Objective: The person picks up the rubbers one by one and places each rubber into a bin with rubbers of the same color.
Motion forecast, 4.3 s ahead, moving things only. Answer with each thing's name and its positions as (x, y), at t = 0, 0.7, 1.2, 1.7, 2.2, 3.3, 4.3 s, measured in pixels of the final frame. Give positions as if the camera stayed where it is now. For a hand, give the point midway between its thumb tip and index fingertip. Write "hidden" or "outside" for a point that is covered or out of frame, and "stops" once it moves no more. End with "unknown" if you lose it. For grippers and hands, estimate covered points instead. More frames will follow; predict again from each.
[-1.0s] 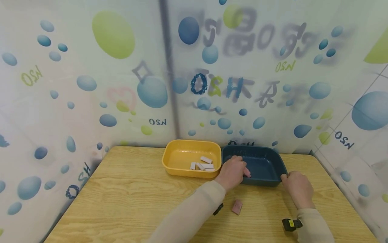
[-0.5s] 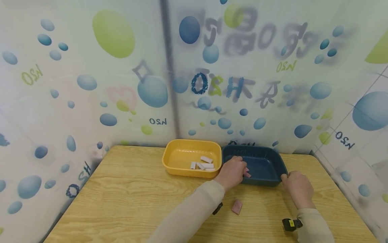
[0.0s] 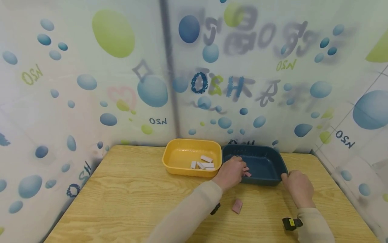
left hand: (242, 171) (236, 170) (241, 174) (239, 181) (238, 186) (240, 202) (235, 207)

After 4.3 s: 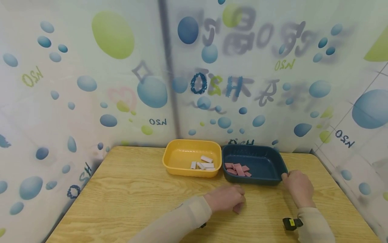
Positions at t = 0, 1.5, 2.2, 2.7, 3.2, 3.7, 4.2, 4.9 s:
pink rubber: (238, 208) (245, 205) (246, 199) (246, 193) (247, 187) (248, 181) (247, 173) (248, 170)
left hand: (235, 207) (241, 206) (240, 199) (241, 194) (242, 188) (241, 181) (239, 176) (241, 171)

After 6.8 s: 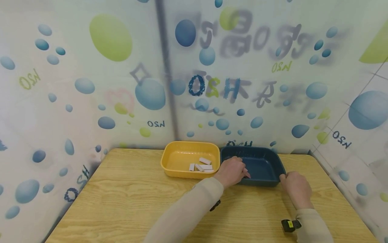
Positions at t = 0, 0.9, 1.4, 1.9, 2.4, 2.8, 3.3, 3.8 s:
left hand: (241, 172) (241, 172) (240, 171) (239, 169) (226, 169) (205, 164) (182, 162) unknown

